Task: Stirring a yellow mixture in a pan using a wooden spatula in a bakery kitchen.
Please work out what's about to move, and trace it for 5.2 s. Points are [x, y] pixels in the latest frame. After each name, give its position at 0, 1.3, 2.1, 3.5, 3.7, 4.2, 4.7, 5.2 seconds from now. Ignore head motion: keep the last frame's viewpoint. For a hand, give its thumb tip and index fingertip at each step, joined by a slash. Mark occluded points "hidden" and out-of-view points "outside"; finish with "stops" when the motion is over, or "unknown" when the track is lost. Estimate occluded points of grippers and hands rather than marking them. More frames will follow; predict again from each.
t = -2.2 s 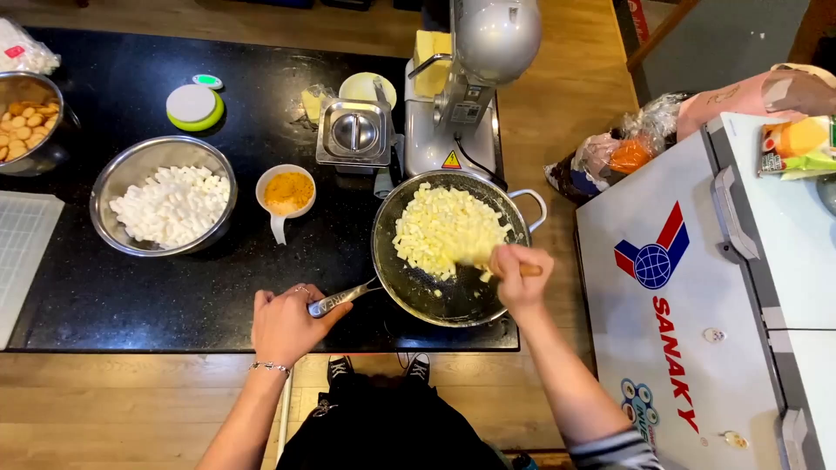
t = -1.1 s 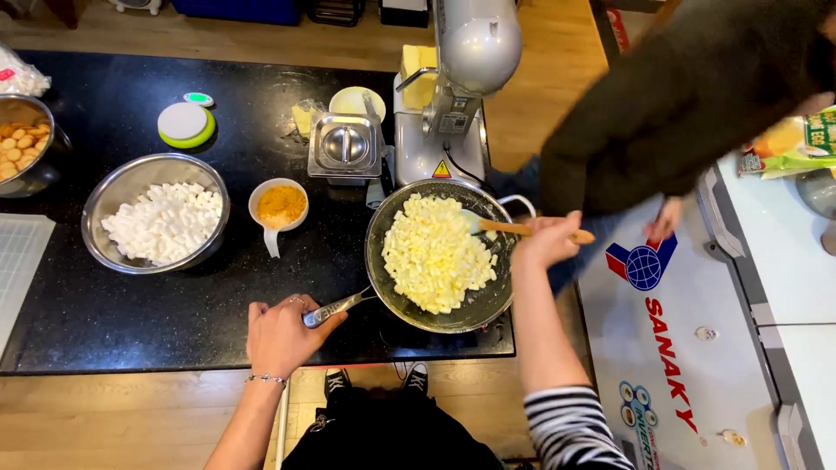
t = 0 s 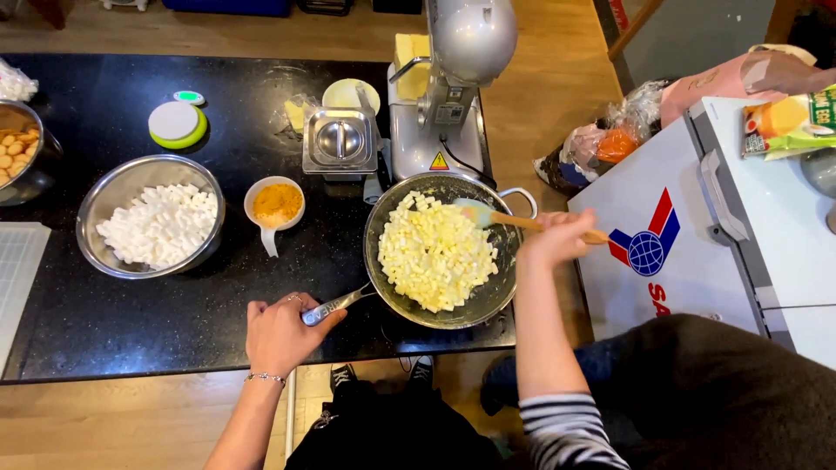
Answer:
wooden-handled spatula with pale blue silicone head: [529, 225] [405, 276] [420, 249] [454, 269] [459, 322] [468, 250] [516, 269] [494, 217]
left hand: [339, 315]/[314, 322] [341, 314]/[314, 316] [328, 311]/[310, 309] [330, 302]/[306, 307] [330, 297]/[306, 306] [340, 310]/[311, 323] stops
right hand: [589, 209]/[567, 232] [391, 257]/[387, 297] [422, 243]/[413, 267] [473, 262]/[455, 301] [476, 304]/[459, 348] [478, 246]/[472, 283] [558, 254]/[536, 293] [539, 188]/[529, 211]

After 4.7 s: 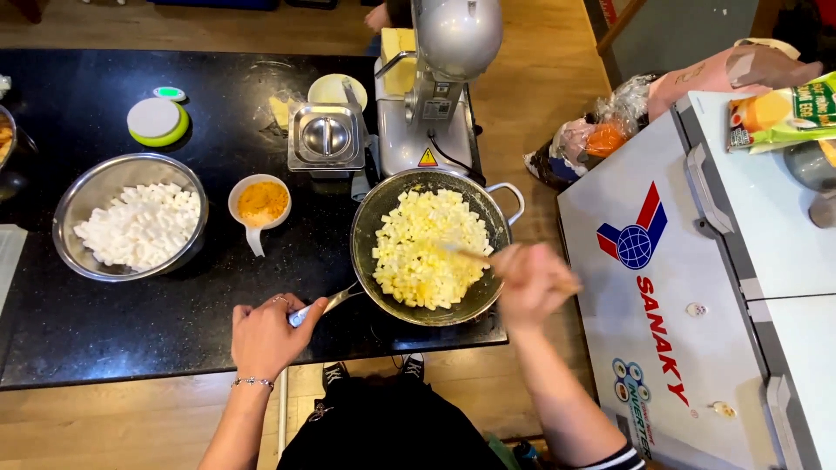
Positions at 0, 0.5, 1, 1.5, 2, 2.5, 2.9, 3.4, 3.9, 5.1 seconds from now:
wooden-handled spatula with pale blue silicone head: [503, 265] [483, 213] [457, 274] [519, 245] [456, 280] [543, 280] [505, 255] [455, 262] [473, 190] [432, 259]
left hand: [324, 304]/[302, 324] [328, 307]/[304, 325] [331, 312]/[304, 324] [330, 312]/[305, 320] [332, 307]/[305, 311] [323, 308]/[299, 309] [326, 302]/[298, 306] [332, 303]/[304, 311] [336, 317]/[307, 317] [340, 321]/[309, 318]
right hand: [544, 250]/[524, 289] [527, 184]/[517, 206] [463, 270]/[461, 303] [585, 235]/[555, 253] [501, 262]/[490, 301] [613, 295]/[568, 319] [561, 242]/[534, 273] [459, 268]/[451, 291] [508, 148]/[503, 172] [432, 256]/[436, 289]

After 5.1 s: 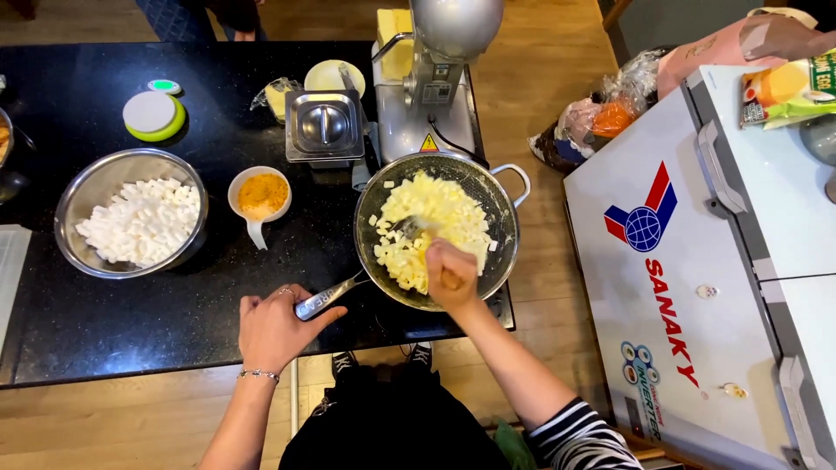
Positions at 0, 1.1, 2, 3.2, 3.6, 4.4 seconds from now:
wooden-handled spatula with pale blue silicone head: [431, 251] [466, 269] [529, 244] [469, 184] [461, 270] [414, 191]
right hand: [431, 247]/[436, 280] [473, 259]/[474, 293] [580, 232]/[559, 248] [500, 136]/[502, 166] [458, 266]/[471, 298] [427, 105]/[441, 145]

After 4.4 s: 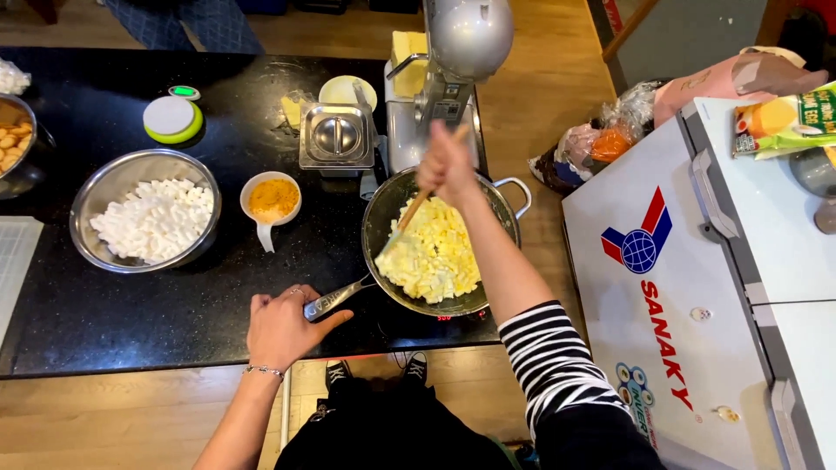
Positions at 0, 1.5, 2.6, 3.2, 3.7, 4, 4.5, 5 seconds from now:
wooden-handled spatula with pale blue silicone head: [421, 198] [519, 266] [469, 255] [475, 201] [462, 278] [552, 259] [453, 272] [506, 237]
right hand: [437, 118]/[449, 156] [576, 247]/[550, 280] [485, 262]/[472, 275] [510, 156]/[510, 182] [452, 270]/[454, 309] [621, 247]/[578, 276] [496, 271]/[477, 306] [564, 216]/[525, 257]

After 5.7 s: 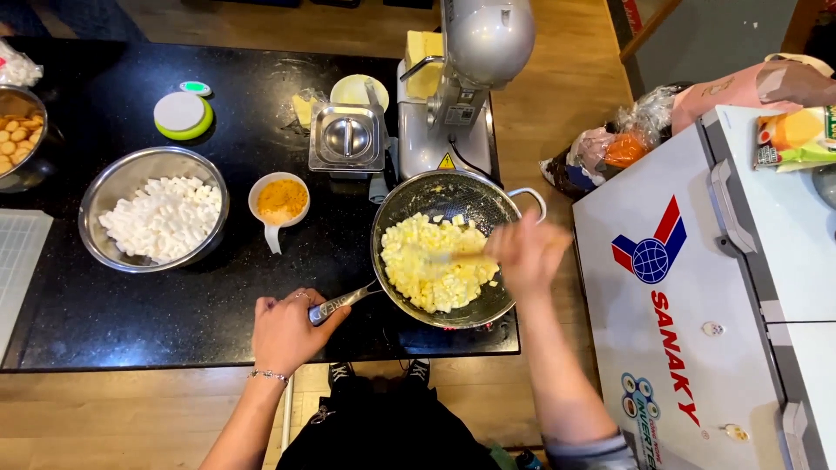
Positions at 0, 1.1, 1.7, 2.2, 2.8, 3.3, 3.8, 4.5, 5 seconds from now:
wooden-handled spatula with pale blue silicone head: [481, 253] [473, 315] [475, 294] [529, 230] [485, 274] [529, 237] [485, 279] [528, 226] [491, 255]
right hand: [540, 223]/[523, 250] [479, 296]/[478, 339] [491, 276]/[489, 313] [585, 213]/[561, 228] [480, 274]/[480, 309] [595, 223]/[561, 242] [518, 259]/[515, 294] [584, 208]/[568, 229] [525, 219]/[534, 256]

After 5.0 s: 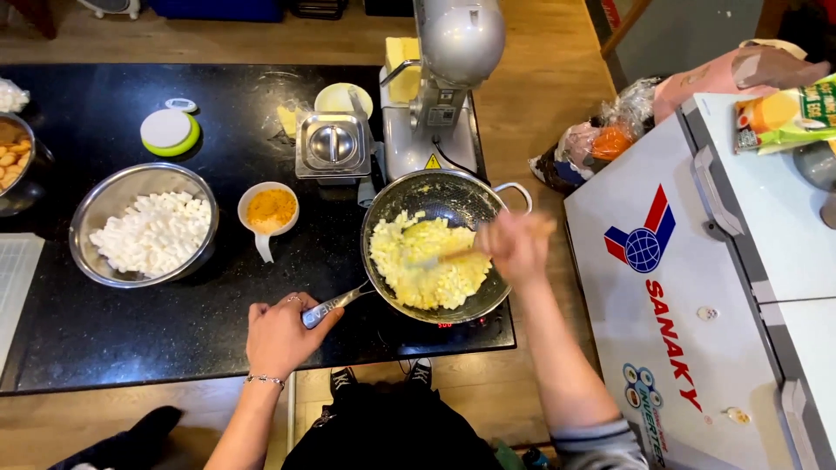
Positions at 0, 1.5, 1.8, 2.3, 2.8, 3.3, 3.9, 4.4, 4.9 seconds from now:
wooden-handled spatula with pale blue silicone head: [475, 249] [459, 265] [499, 275] [517, 245] [470, 268] [478, 199] [464, 275] [524, 248] [438, 307]
right hand: [506, 212]/[518, 247] [461, 257]/[459, 292] [531, 250]/[508, 287] [574, 232]/[548, 254] [472, 267]/[465, 293] [514, 167]/[511, 177] [460, 275]/[466, 301] [580, 240]/[556, 256] [432, 324]/[444, 360]

